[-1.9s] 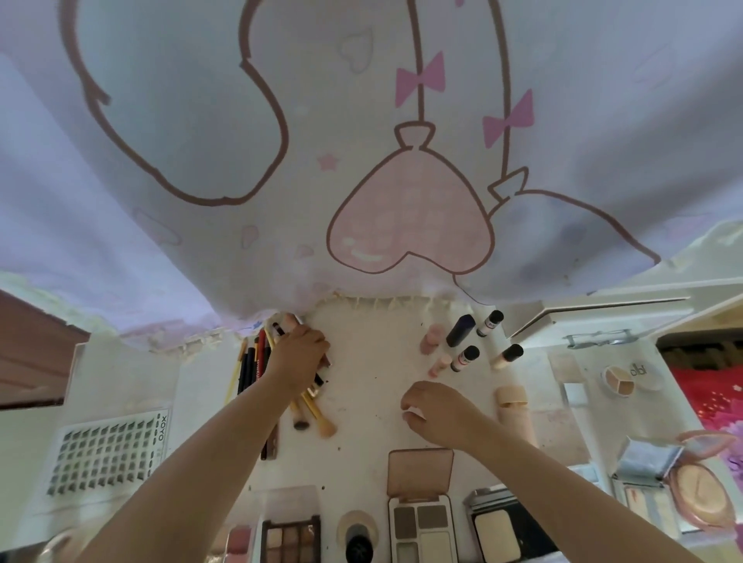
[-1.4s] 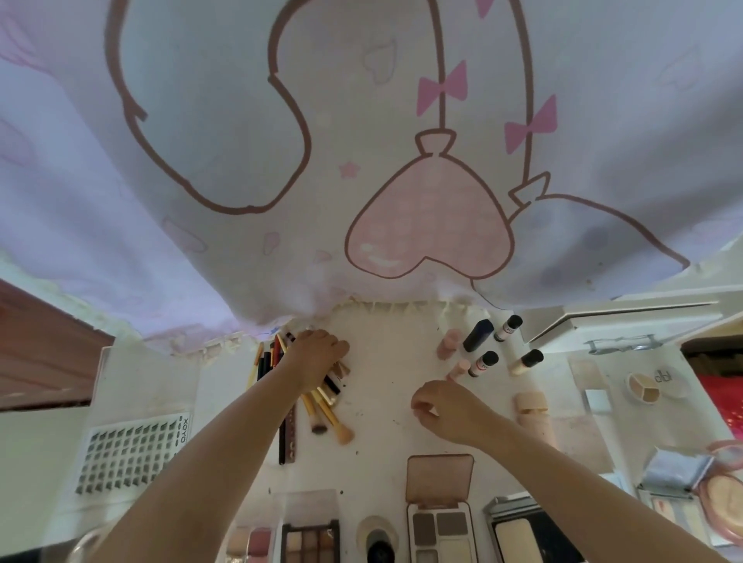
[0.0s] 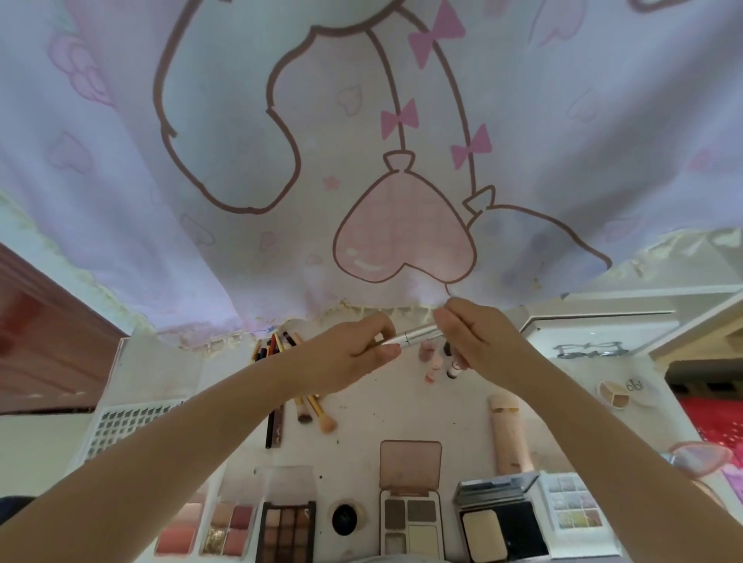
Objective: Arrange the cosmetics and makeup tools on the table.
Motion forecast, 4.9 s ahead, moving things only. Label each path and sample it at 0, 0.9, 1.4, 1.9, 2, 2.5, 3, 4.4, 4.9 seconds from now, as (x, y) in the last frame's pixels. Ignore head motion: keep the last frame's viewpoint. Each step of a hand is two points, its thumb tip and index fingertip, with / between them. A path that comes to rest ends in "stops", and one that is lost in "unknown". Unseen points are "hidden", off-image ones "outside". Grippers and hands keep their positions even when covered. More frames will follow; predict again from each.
slim silver-white cosmetic tube: (409, 337) (390, 349) (355, 394) (342, 433) (341, 436) (329, 392) (375, 381) (408, 380) (408, 380)
peach tube with brown cap: (309, 355) (309, 355) (309, 355) (309, 355) (309, 355) (309, 355) (309, 355) (311, 344) (327, 312)
left hand: (401, 345)/(394, 357) (369, 347)/(365, 366) (343, 395)/(344, 418) (322, 444)/(330, 472) (323, 446)/(328, 473) (333, 393)/(329, 407) (387, 388)/(370, 396) (266, 368)/(270, 343) (325, 318)/(312, 330)
right hand: (427, 306)/(449, 338) (401, 318)/(403, 345) (375, 386)/(358, 366) (344, 400)/(348, 422) (348, 404)/(351, 422) (381, 376)/(379, 367) (391, 416)/(403, 409) (328, 342)/(330, 347) (357, 275)/(352, 292)

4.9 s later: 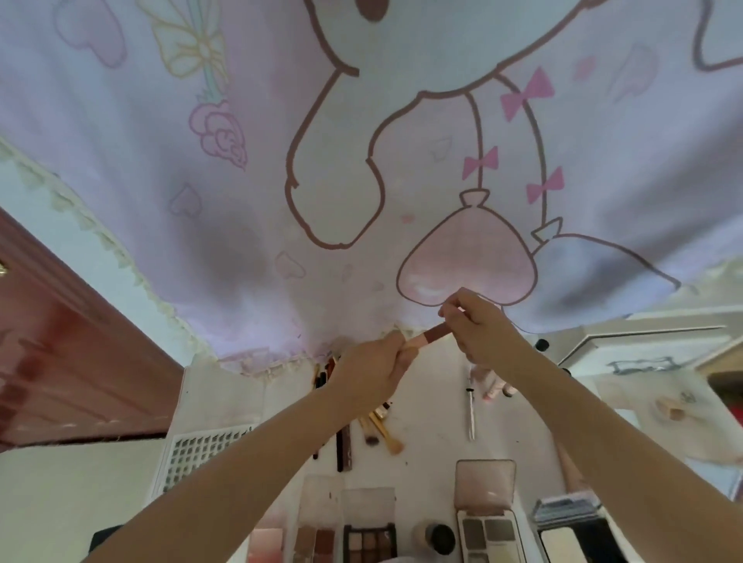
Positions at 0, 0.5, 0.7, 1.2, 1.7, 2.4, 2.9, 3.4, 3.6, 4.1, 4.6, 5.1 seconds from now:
peach tube with brown cap: (423, 339) (427, 330) (418, 313) (414, 289) (396, 286) (389, 283) (395, 289) (421, 341) (428, 377) (447, 398) (463, 406) (463, 406)
left hand: (414, 344)/(400, 356) (417, 331)/(402, 341) (408, 311)/(396, 329) (406, 290)/(392, 315) (385, 287)/(379, 290) (375, 284)/(370, 286) (380, 289)/(376, 288) (407, 341)/(399, 348) (419, 382)/(406, 399) (452, 402)/(444, 417) (380, 391)/(394, 381) (358, 389)/(371, 386)
right hand: (441, 303)/(442, 320) (447, 298)/(455, 344) (436, 290)/(441, 308) (443, 277)/(434, 277) (424, 273)/(414, 249) (427, 267)/(414, 251) (432, 271)/(421, 258) (465, 314)/(458, 298) (499, 372)/(488, 374) (501, 450)/(508, 437) stops

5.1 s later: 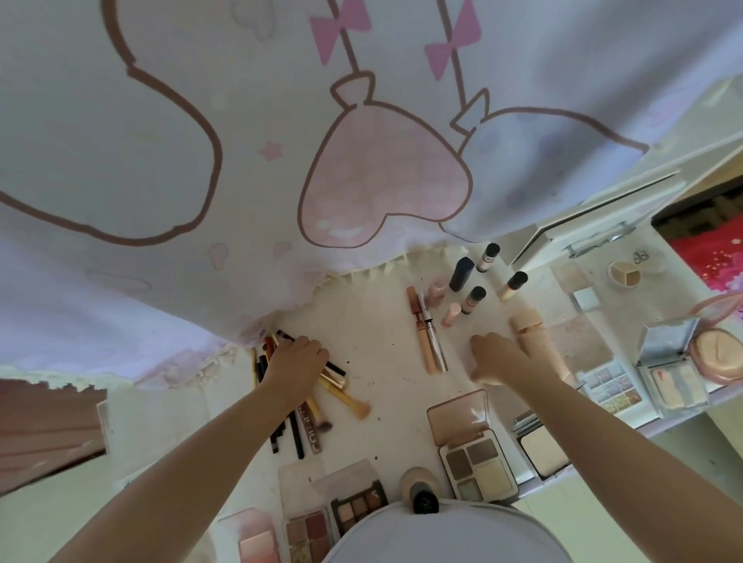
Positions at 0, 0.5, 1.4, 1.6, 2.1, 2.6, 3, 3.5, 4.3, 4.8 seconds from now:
gold mascara tube: (331, 376) (329, 357) (383, 353) (378, 379) (330, 335) (324, 317) (335, 329) (340, 335) (341, 333) (338, 322)
left hand: (305, 360)/(321, 350) (307, 360)/(327, 334) (392, 354)/(372, 369) (386, 373)/(373, 404) (339, 330)/(319, 300) (303, 321)/(292, 324) (326, 348)/(308, 332) (329, 365)/(312, 338) stops
right hand: (475, 371)/(474, 352) (469, 343)/(471, 343) (395, 288)/(379, 316) (387, 317)/(378, 337) (363, 317)/(359, 334) (342, 314)/(346, 311) (357, 308)/(364, 342) (365, 322)/(362, 340) (356, 314)/(360, 337) (362, 315)/(341, 315)

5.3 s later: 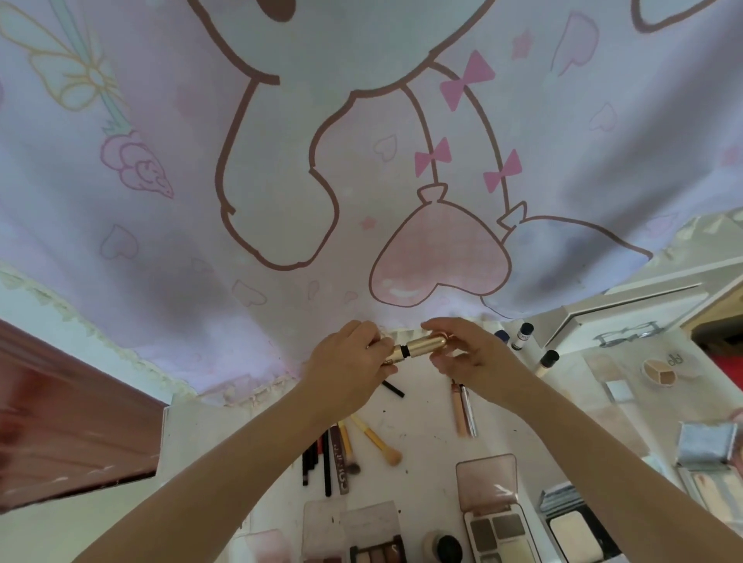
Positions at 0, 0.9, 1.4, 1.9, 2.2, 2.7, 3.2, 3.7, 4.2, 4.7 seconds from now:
gold mascara tube: (405, 351) (439, 390) (445, 389) stops
thin black eyeliner pencil: (392, 389) (392, 389) (378, 382) (430, 386) (422, 401) (329, 375) (377, 383) (410, 390) (398, 399) (429, 403)
left hand: (388, 384)/(382, 359) (450, 391)/(438, 397) (358, 379)/(367, 369) (417, 393)/(411, 402) (413, 399)/(407, 385) (332, 380)/(322, 374) (379, 384)/(366, 386) (396, 392)/(398, 403) (402, 394)/(393, 412) (435, 401)/(424, 412)
right hand: (430, 357)/(420, 329) (483, 435)/(492, 411) (481, 440)/(489, 423) (438, 376)/(443, 400) (438, 391)/(445, 414) (514, 359)/(519, 391) (443, 361)/(445, 383) (421, 374)/(412, 361) (488, 425)/(496, 431) (485, 436)/(493, 430)

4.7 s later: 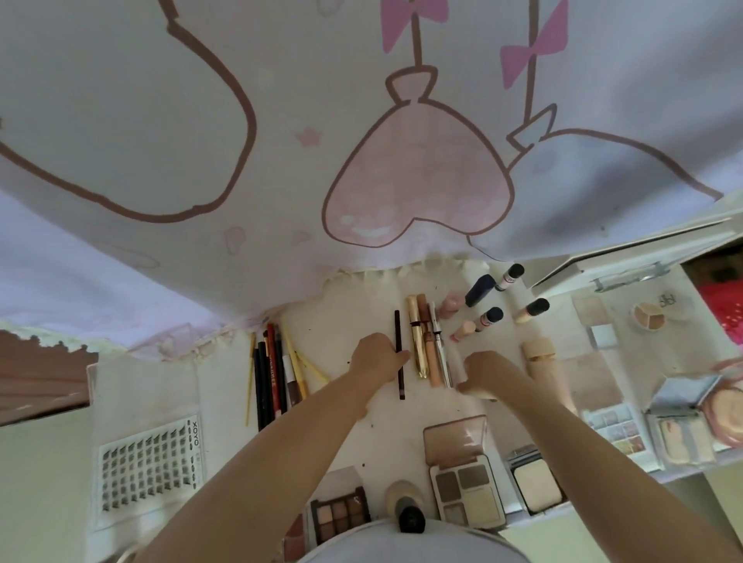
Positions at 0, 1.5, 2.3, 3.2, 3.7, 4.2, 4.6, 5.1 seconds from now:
yellow brush with tan bristles: (313, 369) (392, 360) (392, 377) stops
yellow brush with dark bristles: (296, 367) (296, 367) (368, 348) (379, 404) stops
brown pencil with silver cap: (291, 383) (291, 383) (291, 383) (292, 429) (351, 360) (384, 270) hidden hidden
left hand: (406, 350)/(392, 366) (391, 355)/(378, 349) (352, 337)/(357, 332) (284, 389)/(286, 360) (349, 368)/(339, 338) (378, 270)/(364, 264) unknown
right hand: (457, 384)/(466, 375) (455, 385)/(468, 356) (456, 386)/(469, 357) (455, 386)/(469, 356) (463, 348)/(466, 356) (445, 193)/(423, 219) unknown

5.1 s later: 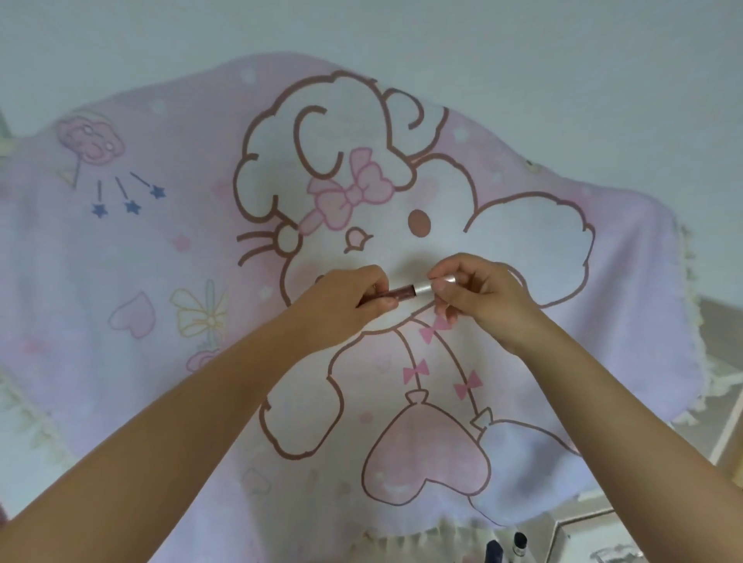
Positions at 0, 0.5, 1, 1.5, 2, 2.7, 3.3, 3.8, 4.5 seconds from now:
brown pencil with silver cap: (402, 293) (412, 273) (409, 284) (407, 300) (397, 304) (395, 308) outside outside outside
left hand: (396, 297)/(383, 305) (401, 270)/(394, 271) (402, 286)/(394, 278) (386, 315)/(382, 301) (385, 306)/(378, 294) (384, 308)/(377, 294) outside outside outside
right hand: (432, 285)/(428, 286) (437, 276)/(431, 266) (438, 292)/(433, 280) (432, 286)/(430, 309) (431, 293)/(423, 306) (428, 297)/(424, 306) outside outside outside

